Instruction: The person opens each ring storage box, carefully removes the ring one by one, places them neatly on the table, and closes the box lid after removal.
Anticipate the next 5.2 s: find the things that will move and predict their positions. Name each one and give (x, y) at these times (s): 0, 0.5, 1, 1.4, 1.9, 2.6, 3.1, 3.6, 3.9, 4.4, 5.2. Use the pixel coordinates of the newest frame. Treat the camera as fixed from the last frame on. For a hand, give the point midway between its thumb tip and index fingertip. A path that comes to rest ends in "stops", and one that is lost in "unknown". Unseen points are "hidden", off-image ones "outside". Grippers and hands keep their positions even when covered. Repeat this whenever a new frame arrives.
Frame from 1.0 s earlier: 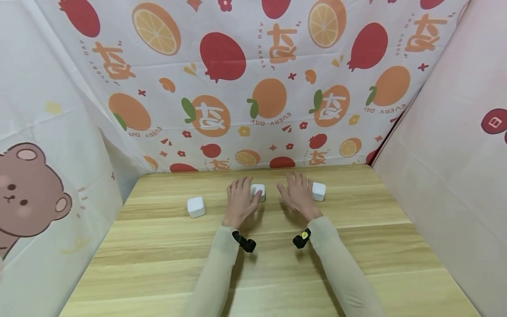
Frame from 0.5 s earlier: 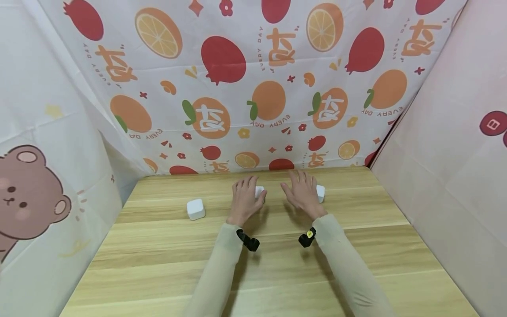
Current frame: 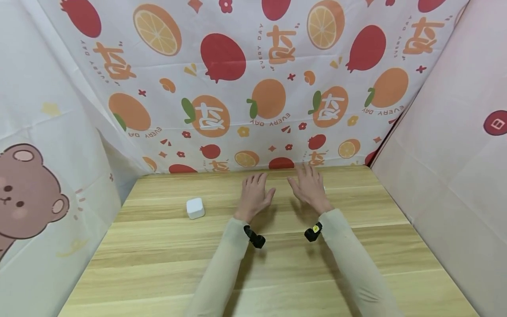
left hand: (258, 181) (266, 179) (272, 179) (278, 180) (281, 181) (286, 185) (288, 187) (292, 189) (293, 191) (297, 191) (299, 192)
right hand: (279, 170) (287, 167) (294, 167) (300, 168) (304, 171) (305, 177) (306, 181) (305, 184) (305, 186) (305, 189) (306, 191)

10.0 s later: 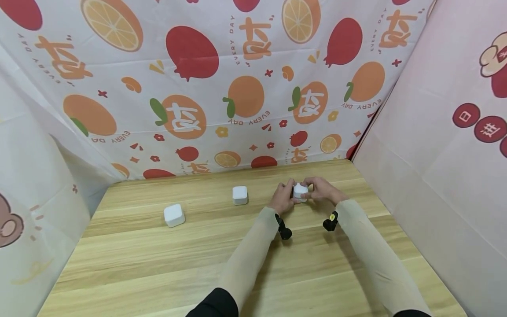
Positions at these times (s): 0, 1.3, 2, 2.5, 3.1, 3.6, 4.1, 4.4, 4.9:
right hand: (288, 194) (289, 192) (289, 189) (288, 188) (288, 184) stops

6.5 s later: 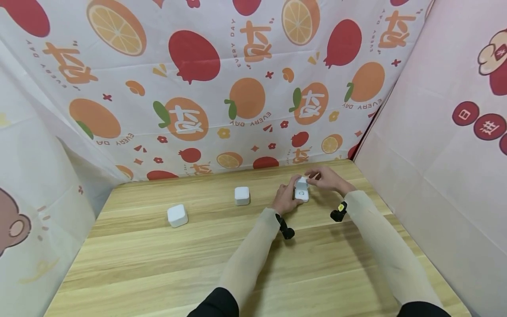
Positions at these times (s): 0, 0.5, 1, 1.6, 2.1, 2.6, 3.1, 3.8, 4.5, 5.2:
right hand: (293, 178) (296, 185) (295, 190) (294, 194) stops

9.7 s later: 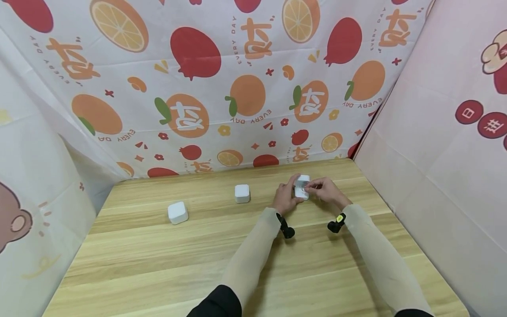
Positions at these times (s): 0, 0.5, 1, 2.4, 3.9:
small silver ring: (303, 190) (304, 191) (305, 192) (306, 197) (305, 201)
right hand: (293, 190) (294, 191) (293, 192) (294, 197) (293, 202)

